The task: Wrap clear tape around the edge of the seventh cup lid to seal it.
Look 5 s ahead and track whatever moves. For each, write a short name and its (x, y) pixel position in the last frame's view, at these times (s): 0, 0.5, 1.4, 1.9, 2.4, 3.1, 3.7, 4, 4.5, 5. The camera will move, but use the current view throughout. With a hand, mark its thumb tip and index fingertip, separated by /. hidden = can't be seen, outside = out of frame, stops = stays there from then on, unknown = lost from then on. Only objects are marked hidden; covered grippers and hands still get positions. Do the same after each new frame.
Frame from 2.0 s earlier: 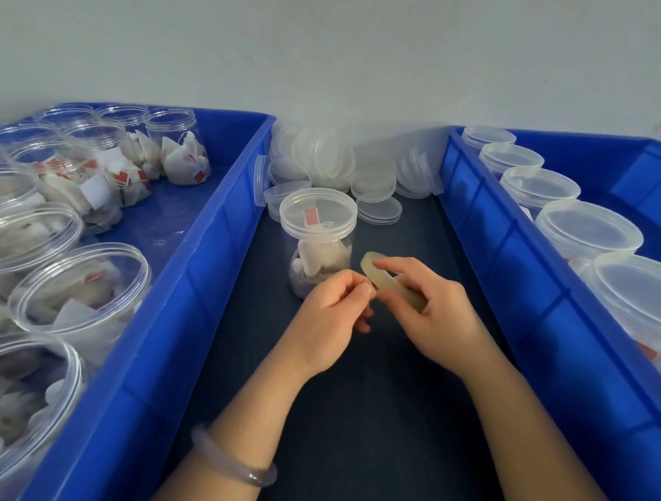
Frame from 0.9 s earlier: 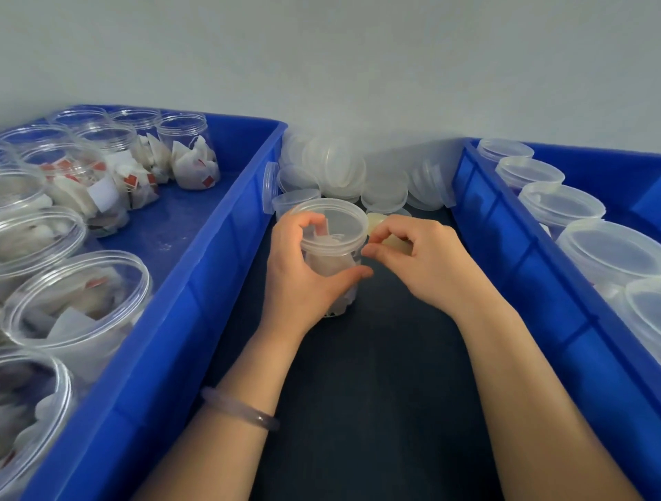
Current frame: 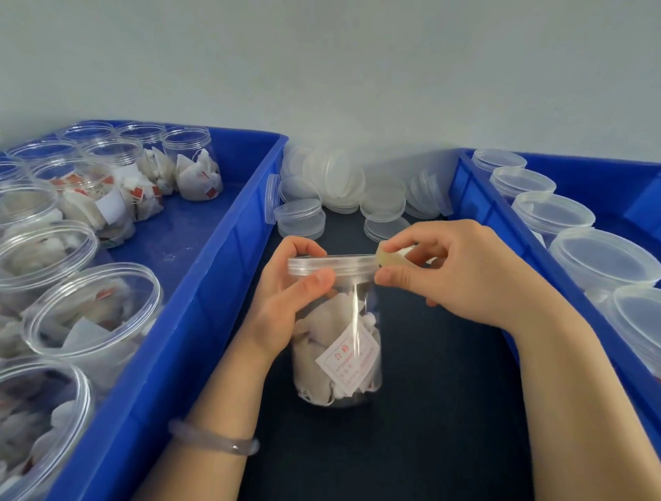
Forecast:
clear lidded cup of tea bags: (336, 331) (335, 335) (331, 333) (330, 288) (333, 302) (346, 313) (349, 339) (351, 289) (334, 314) (330, 302)
roll of clear tape: (408, 260) (432, 310) (420, 299) (405, 302) (406, 269) (428, 296) (441, 303) (409, 265) (405, 270) (399, 269)
left hand: (345, 280)/(327, 262) (351, 292)/(327, 245) (329, 285)/(350, 265) (370, 276)/(311, 223) (352, 270)/(330, 245) (366, 280)/(349, 255) (343, 303)/(370, 276) (379, 292)/(339, 234) (352, 281)/(333, 247) (373, 304)/(334, 218)
right hand: (374, 270)/(371, 249) (372, 292)/(349, 274) (363, 292)/(342, 247) (333, 293)/(335, 253) (362, 274)/(361, 249) (360, 280)/(361, 234) (374, 317)/(355, 257) (352, 292)/(348, 245) (370, 279)/(363, 257) (359, 284)/(358, 258)

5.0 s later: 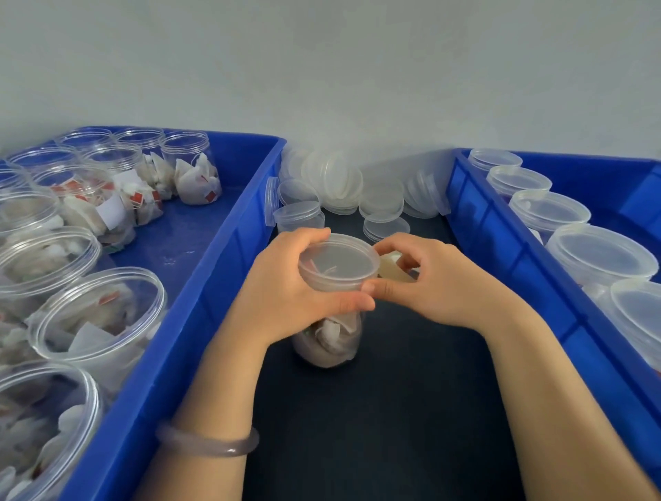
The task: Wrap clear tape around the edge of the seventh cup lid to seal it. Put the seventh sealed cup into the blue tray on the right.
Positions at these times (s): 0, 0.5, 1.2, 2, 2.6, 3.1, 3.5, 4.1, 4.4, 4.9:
clear lidded cup of tea bags: (333, 302) (336, 301) (344, 299) (332, 273) (333, 272) (328, 263) (556, 73) (533, 191) (528, 189) (544, 171)
roll of clear tape: (400, 269) (398, 261) (408, 295) (412, 304) stops
left hand: (375, 303)/(334, 219) (381, 296)/(362, 229) (353, 246)/(359, 235) (298, 240)/(320, 233) (290, 243)/(316, 232) (288, 225)/(324, 216) outside/(561, 36) (547, 146)/(524, 158) (516, 150)/(518, 147) (243, 137)/(232, 122)
right hand: (361, 283)/(359, 258) (369, 273)/(359, 235) (355, 332)/(342, 309) (361, 264)/(369, 236) (374, 258)/(368, 260) (366, 238)/(355, 214) outside (576, 151)/(575, 155) (540, 156)/(547, 152) (257, 150)/(251, 136)

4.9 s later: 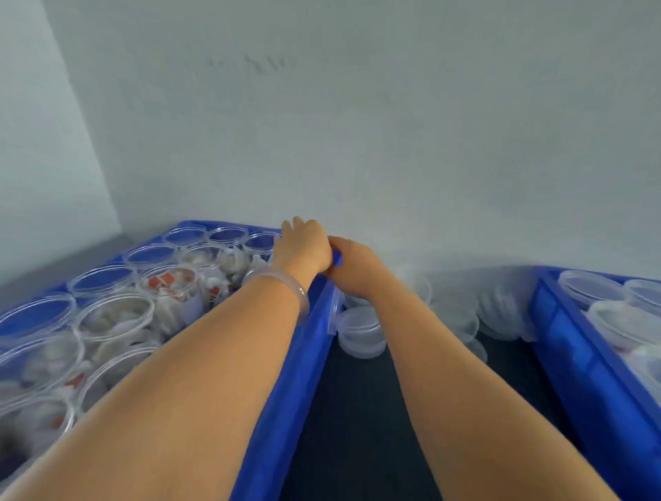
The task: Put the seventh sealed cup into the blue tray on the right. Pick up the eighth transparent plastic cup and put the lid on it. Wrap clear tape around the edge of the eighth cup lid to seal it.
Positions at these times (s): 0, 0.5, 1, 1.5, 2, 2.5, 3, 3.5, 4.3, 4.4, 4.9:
roll of clear tape: (493, 469) (493, 469) (493, 469) (493, 469) (493, 469) (493, 469) (493, 469) (493, 469) (481, 481) (481, 475) (482, 473)
clear plastic cup of tea bags: (262, 251) (271, 265) (432, 257) (392, 407) (394, 412) (411, 439) (413, 445) (411, 459) (414, 432) stops
translucent round plastic lid: (456, 323) (456, 323) (456, 323) (456, 323) (457, 350) (418, 408) (417, 423) (410, 424) (417, 399) stops
left hand: (316, 251)/(307, 235) (273, 269)/(271, 261) (454, 211)/(443, 232) (359, 362)/(387, 359) (345, 371)/(388, 358) (354, 386)/(404, 389) (354, 388)/(405, 401) (352, 396)/(409, 428) outside/(458, 451) outside/(450, 455) (444, 490)/(447, 491)
right hand: (328, 266)/(323, 249) (293, 279)/(290, 261) (376, 294)/(429, 246) (437, 425)/(424, 377) (437, 365)/(462, 340) (405, 460)/(405, 387) (411, 484)/(423, 409) (365, 439)/(399, 370) outside outside outside

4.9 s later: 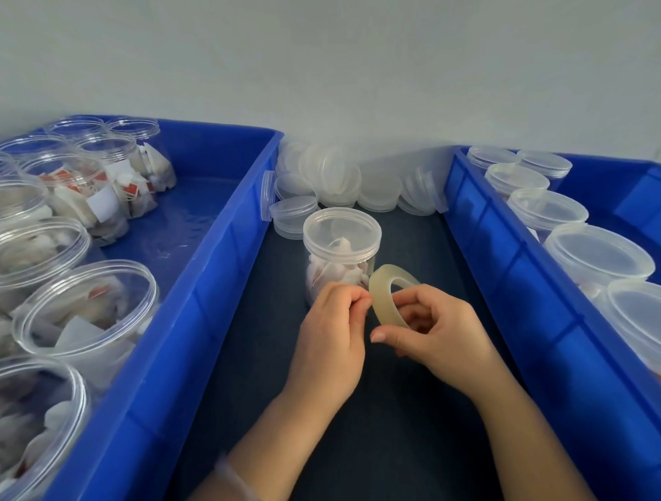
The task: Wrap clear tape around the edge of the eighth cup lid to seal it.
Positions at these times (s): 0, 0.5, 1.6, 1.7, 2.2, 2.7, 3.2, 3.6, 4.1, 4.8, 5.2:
roll of clear tape: (399, 300) (420, 294) (406, 234) (406, 239) (402, 243) (419, 253) (448, 290) (418, 271) (417, 264) (397, 266) (400, 265)
clear plastic cup of tea bags: (340, 258) (340, 258) (344, 263) (344, 262) (344, 266) (346, 304) (355, 328) (344, 290) (340, 308) (336, 286) (333, 303)
translucent round plastic lid: (342, 231) (342, 231) (341, 232) (342, 231) (341, 235) (341, 250) (352, 265) (342, 242) (340, 252) (328, 241) (332, 250)
left hand: (365, 299)/(367, 300) (373, 299)/(379, 309) (378, 283)/(340, 229) (376, 283)/(340, 230) (389, 291)/(334, 229) (357, 277)/(331, 246) (360, 287)/(347, 244) (363, 260)/(316, 215) (344, 260)/(334, 236) (362, 261)/(324, 229) (350, 269)/(335, 246)
right hand: (373, 341)/(380, 304) (392, 322)/(394, 281) (362, 261)/(380, 268) (366, 263)/(382, 269) (356, 263)/(378, 265) (391, 273)/(390, 250) (387, 286)/(356, 253) (349, 269)/(346, 244) (388, 262)/(362, 240) (338, 266)/(337, 231) (368, 270)/(365, 238)

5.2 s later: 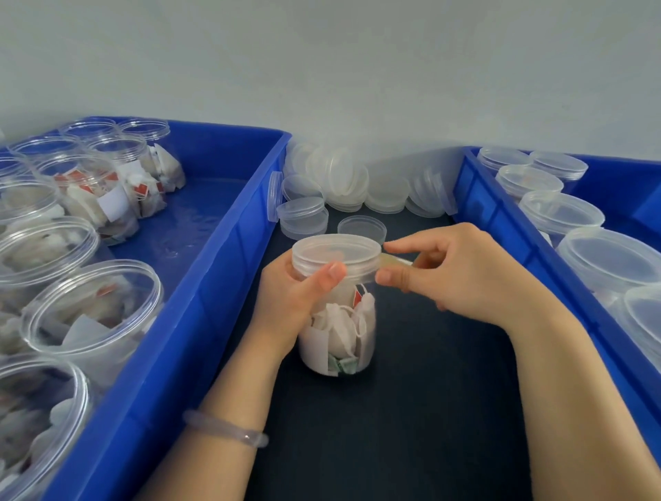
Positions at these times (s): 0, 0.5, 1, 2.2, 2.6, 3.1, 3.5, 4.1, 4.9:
roll of clear tape: (405, 269) (419, 275) (404, 266) (409, 296) (422, 269) (427, 311) (412, 309) stops
clear plastic cup of tea bags: (337, 306) (343, 302) (335, 309) (327, 294) (328, 297) (322, 285) (316, 277) (321, 278) (337, 277)
translucent round plastic lid: (337, 252) (352, 250) (334, 256) (352, 248) (356, 245) (345, 237) (314, 243) (321, 245) (335, 245)
left hand: (354, 272)/(340, 248) (368, 265)/(324, 219) (355, 282)/(330, 237) (362, 308)/(372, 234) (369, 279)/(371, 237) (371, 275)/(362, 224) (262, 233)/(303, 239) (259, 243)/(305, 239) (291, 257)/(311, 247)
right hand: (372, 273)/(371, 241) (362, 272)/(351, 257) (371, 279)/(359, 232) (353, 294)/(350, 222) (366, 301)/(358, 220) (380, 319)/(394, 262) (348, 309)/(361, 269) (358, 267)/(353, 264) (378, 239)/(367, 224)

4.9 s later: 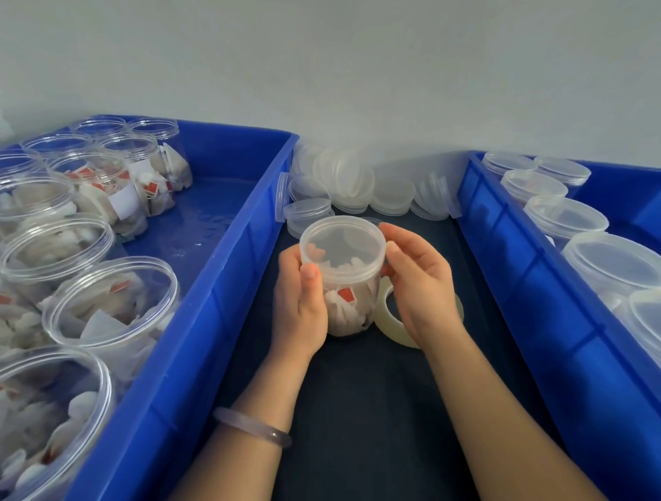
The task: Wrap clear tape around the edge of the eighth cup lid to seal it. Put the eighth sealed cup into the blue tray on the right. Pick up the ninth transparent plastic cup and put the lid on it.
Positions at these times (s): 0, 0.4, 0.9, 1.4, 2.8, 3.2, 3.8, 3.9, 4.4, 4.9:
clear plastic cup of tea bags: (344, 277) (356, 287) (335, 298) (339, 301) hidden hidden hidden (590, 196) stops
translucent round plastic lid: (343, 246) (357, 259) (338, 274) (338, 268) hidden hidden hidden (591, 191) stops
clear plastic cup of tea bags: (142, 177) (142, 177) (142, 177) (142, 177) (142, 177) (142, 177) (170, 176) (184, 174) (404, 101) (335, 282)
left hand: (304, 256)/(321, 248) (321, 258)/(338, 249) (302, 240)/(336, 251) (308, 231)/(338, 249) (464, 144)/(481, 137) (196, 159)/(173, 137) (156, 161)/(154, 160) (163, 155)/(164, 151) (419, 48)/(392, 69) (330, 250)/(331, 231)
right hand: (387, 241)/(377, 225) (414, 214)/(360, 226) (386, 228)/(340, 236) (367, 246)/(347, 236) (551, 155)/(560, 152) (217, 153)/(220, 140) (215, 176)/(219, 153) (219, 177)/(223, 154) (349, 139)/(410, 89) (380, 268)/(360, 247)

